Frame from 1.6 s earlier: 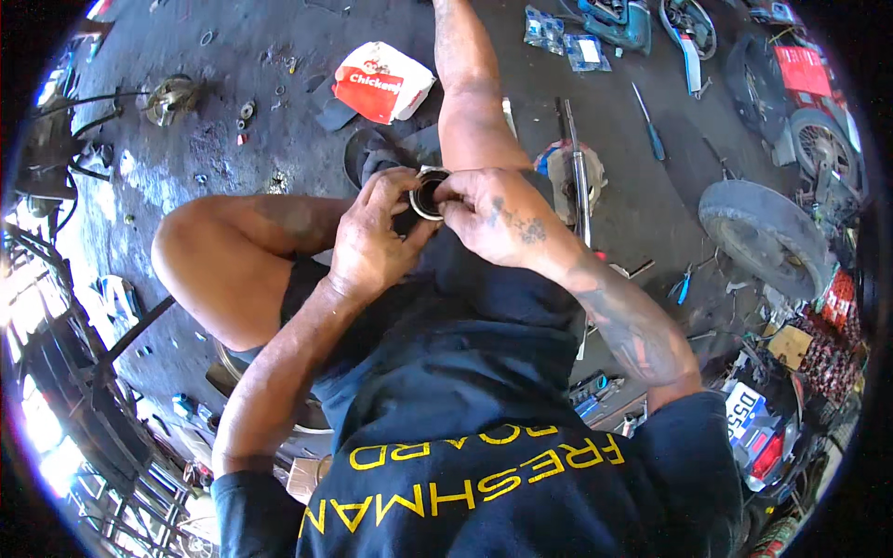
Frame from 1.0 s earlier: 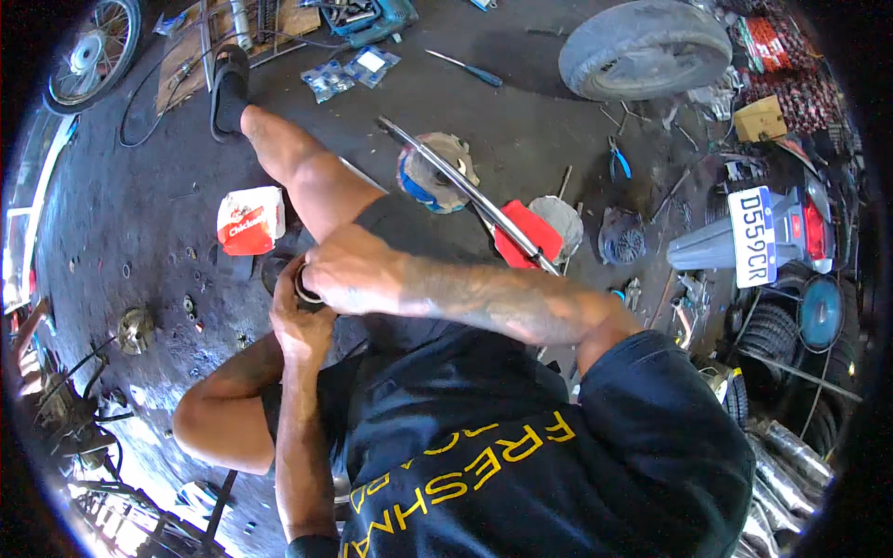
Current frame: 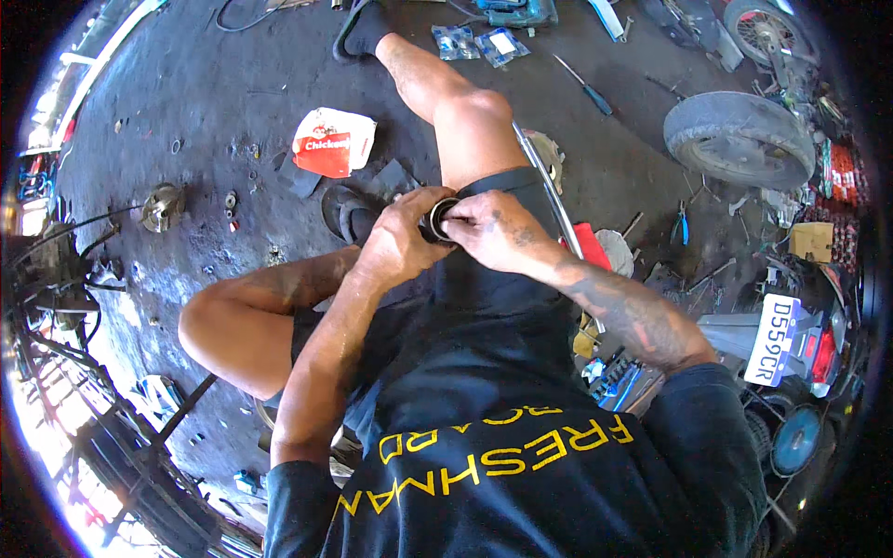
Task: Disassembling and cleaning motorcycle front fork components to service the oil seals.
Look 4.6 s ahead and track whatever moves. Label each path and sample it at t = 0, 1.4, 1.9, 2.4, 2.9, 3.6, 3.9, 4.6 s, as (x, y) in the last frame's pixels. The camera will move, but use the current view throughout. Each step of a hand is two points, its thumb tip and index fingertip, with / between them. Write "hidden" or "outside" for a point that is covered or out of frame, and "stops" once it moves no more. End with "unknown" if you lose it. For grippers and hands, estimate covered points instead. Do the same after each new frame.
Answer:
fork outer tube: (438, 220) (368, 220) (403, 162) (431, 164) (425, 160) (404, 184) (406, 173) (395, 179)
flathead screwdriver with teal handle: (585, 86) (585, 86) (596, 69) (514, 157) (499, 148) (502, 152) (592, 155) (565, 148)
flat steel pry bar: (457, 138) (457, 138) (457, 138) (457, 138) (457, 138) (457, 138) (457, 138) (486, 165)
left hand: (448, 238)/(450, 194) (384, 239)/(345, 202) (426, 173)/(394, 142) (447, 174)/(427, 142) (444, 165)/(429, 142) (397, 180)/(403, 162) (358, 135)/(389, 160) (416, 180)/(407, 169)
right hand: (451, 228)/(452, 227) (575, 118)/(584, 118) (594, 92)/(596, 91) (578, 190)/(545, 159) (550, 168)/(531, 143) (538, 128)/(520, 129) (572, 162)/(578, 157) (495, 153)/(485, 158)

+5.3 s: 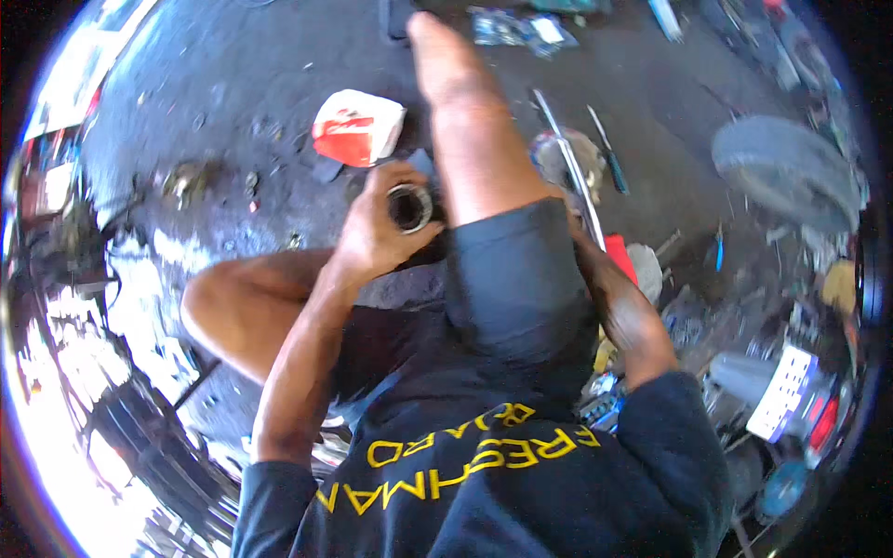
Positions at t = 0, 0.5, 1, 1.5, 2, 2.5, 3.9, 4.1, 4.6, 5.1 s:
fork outer tube: (407, 208) (432, 167) (423, 164) (425, 159) (420, 172) (418, 167) (379, 193) (389, 205) (439, 234) (450, 241)
flat steel pry bar: (508, 186) (512, 212) (488, 217) (492, 212) (482, 221) (467, 229) (473, 189) (620, 183) (591, 217) (568, 241)
black rubber oil seal: hidden (424, 167) (424, 167) (422, 160) (412, 180) (414, 170) (380, 187) (391, 198) (414, 220) (439, 236)
left hand: (463, 225)/(447, 166) (469, 185)/(434, 132) (464, 182)/(425, 132) (453, 165)/(435, 133) (447, 181)/(415, 143) (462, 179)/(423, 140) (399, 204)/(378, 158) (399, 212)/(385, 167) (452, 252)/(431, 197) (458, 247)/(443, 212)
right hand: (561, 217)/(552, 203) (560, 304)/(548, 265) (532, 307)/(512, 255) (535, 290)/(516, 245) (538, 309)/(516, 262) (509, 323)/(497, 265) (522, 227)/(527, 208) (648, 255)/(651, 245) (594, 259)/(595, 257) (435, 258)/(438, 263)

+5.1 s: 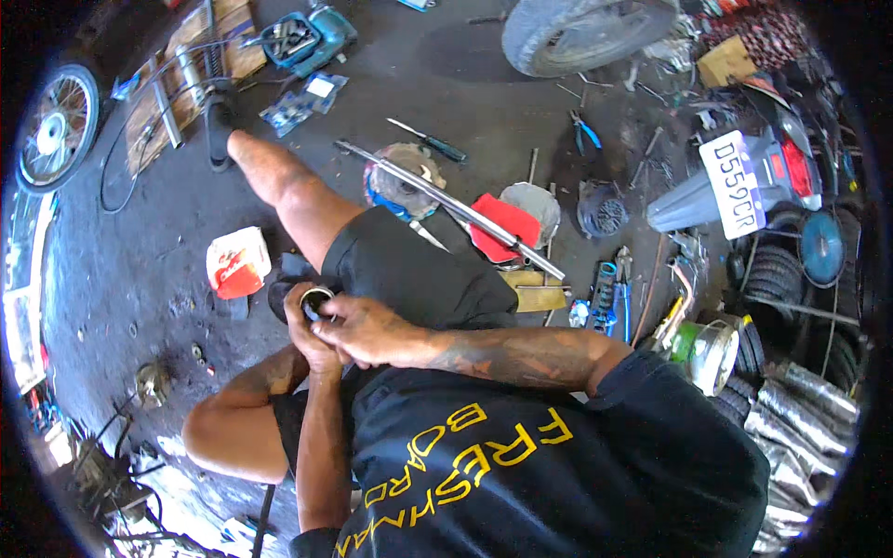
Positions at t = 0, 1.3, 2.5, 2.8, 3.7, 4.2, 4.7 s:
fork outer tube: (317, 301) (326, 287) (328, 325) stops
black rubber oil seal: (320, 303) (459, 281) (505, 221) (451, 254) (499, 255) (474, 257) (467, 257)
left hand: (336, 302)/(309, 284) (343, 287)/(319, 269) (416, 272)/(411, 269) (455, 253)/(451, 258) (485, 278)/(488, 250) (466, 254)/(459, 244) (456, 256)/(460, 250)
right hand: (312, 320)/(324, 322) (462, 298)/(461, 323) (498, 245)/(502, 244) (469, 284)/(463, 260) (508, 259)/(494, 239) (489, 247)/(475, 238) (475, 252)/(466, 234)

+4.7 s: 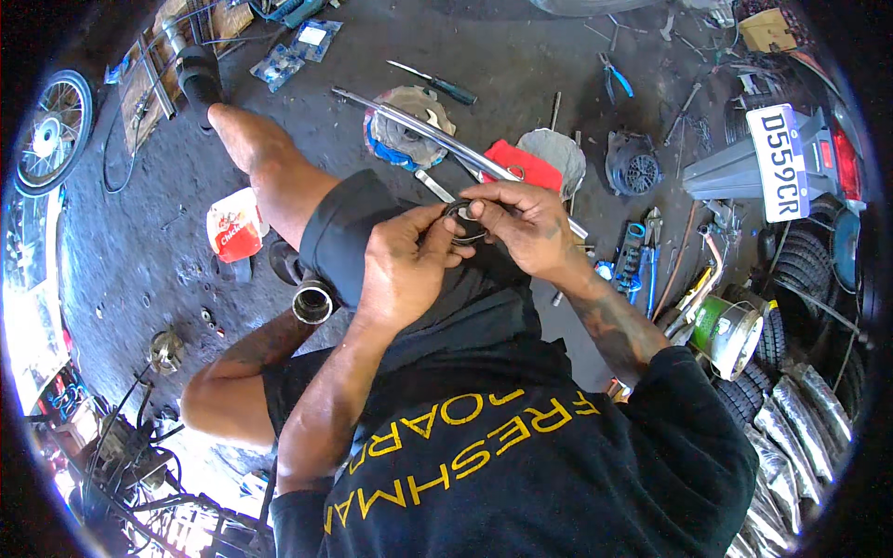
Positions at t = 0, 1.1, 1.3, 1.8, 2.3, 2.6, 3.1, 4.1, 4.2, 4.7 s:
fork outer tube: (311, 300) (311, 300) (311, 300) (311, 300) (311, 300) (311, 300) (311, 300) (305, 305) (301, 283) (271, 272)
black rubber oil seal: (465, 222) (443, 210) (442, 203) (425, 199) (426, 184) (422, 175) (553, 168) hidden hidden hidden
thin metal washer: hidden hidden hidden hidden hidden hidden hidden hidden (380, 195) (274, 272)
left hand: (450, 222)/(458, 212) (455, 225)/(450, 202) (447, 221)/(442, 191) (414, 204)/(419, 184) (410, 194)/(416, 178) (416, 202)/(409, 169) (248, 252)/(239, 220) (333, 306)/(289, 273) (333, 282)/(294, 256) (306, 272)/(273, 244)
right hand: (474, 216)/(464, 194) (462, 215)/(448, 187) (460, 211)/(445, 179) (442, 200)/(435, 182) (441, 179)/(431, 171) (439, 170)/(425, 162) (555, 163)/(553, 161) (501, 145)/(502, 138) (403, 191)/(397, 185) (300, 271)/(283, 273)

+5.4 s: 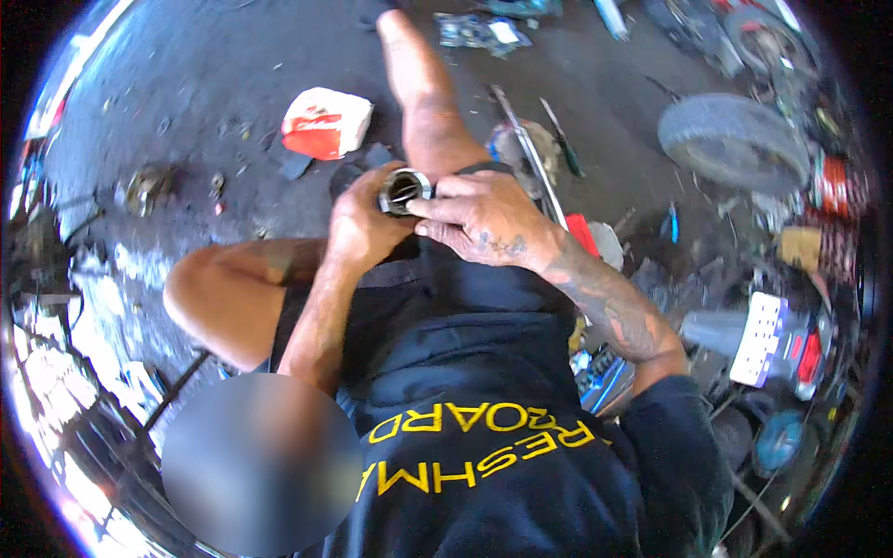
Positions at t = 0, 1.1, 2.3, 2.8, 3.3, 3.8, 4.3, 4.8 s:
black rubber oil seal: hidden (612, 268) (612, 268) (612, 268) (612, 268) (601, 268) (561, 267) (436, 262)
chrome fork inner tube: (540, 174) (540, 174) (614, 230) (620, 184) (575, 221) (516, 240) (474, 170) (432, 195)
left hand: (420, 217)/(404, 170) (308, 164)/(298, 133) (584, 273)/(558, 227) (622, 174)/(600, 146) (613, 152)/(611, 164) (544, 147)/(532, 156) (489, 158)/(487, 163) (399, 241)/(435, 220)
right hand: (439, 222)/(433, 201) (598, 271)/(597, 271) (582, 335)/(585, 322) (566, 366)/(570, 342) (555, 370)/(556, 339) (589, 261)/(592, 261) (527, 191)/(494, 202) (473, 258)/(450, 242)

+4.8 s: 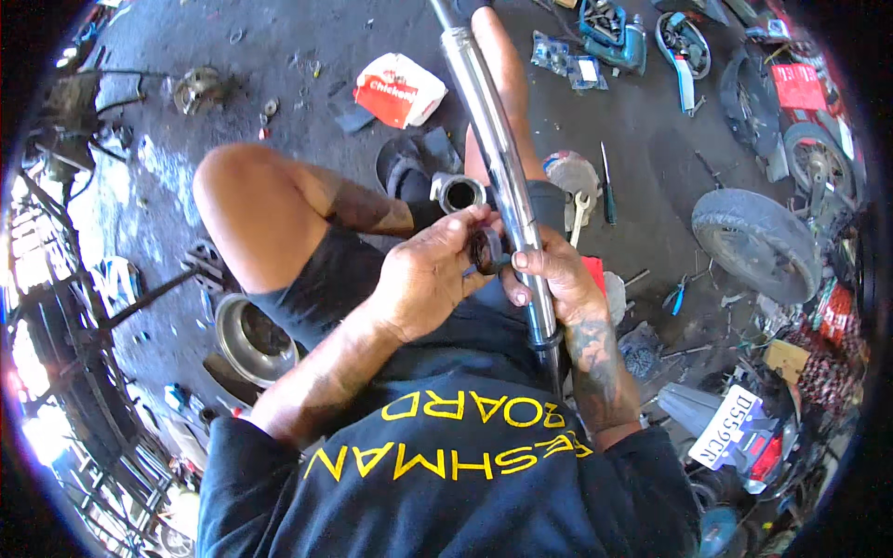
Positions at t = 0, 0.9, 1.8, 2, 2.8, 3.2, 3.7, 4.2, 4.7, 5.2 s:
black rubber oil seal: (486, 251) (383, 189) (327, 239) (365, 210) (379, 125) (429, 140) (462, 207) (586, 224) (627, 269) (612, 268)
chrome fork inner tube: (508, 188) (479, 156) (443, 206) (505, 203) (639, 261) (621, 250) (629, 221) stops
left hand: (453, 221)/(489, 215) (356, 199)/(392, 189) (308, 264)/(356, 188) (331, 224)/(371, 186) (334, 104)/(367, 100) (400, 100)/(421, 117) (399, 176)/(439, 192) (546, 189)/(553, 210) (598, 232)/(607, 254) (592, 250)/(589, 250)
right hand: (518, 259)/(497, 239) (551, 281)/(525, 243) (550, 330)/(538, 280) (566, 328)/(558, 282) (595, 298)/(607, 282) (578, 294)/(592, 279) (545, 192)/(546, 190) (569, 245)/(569, 252) (619, 263)/(624, 262) (610, 263)/(605, 254)

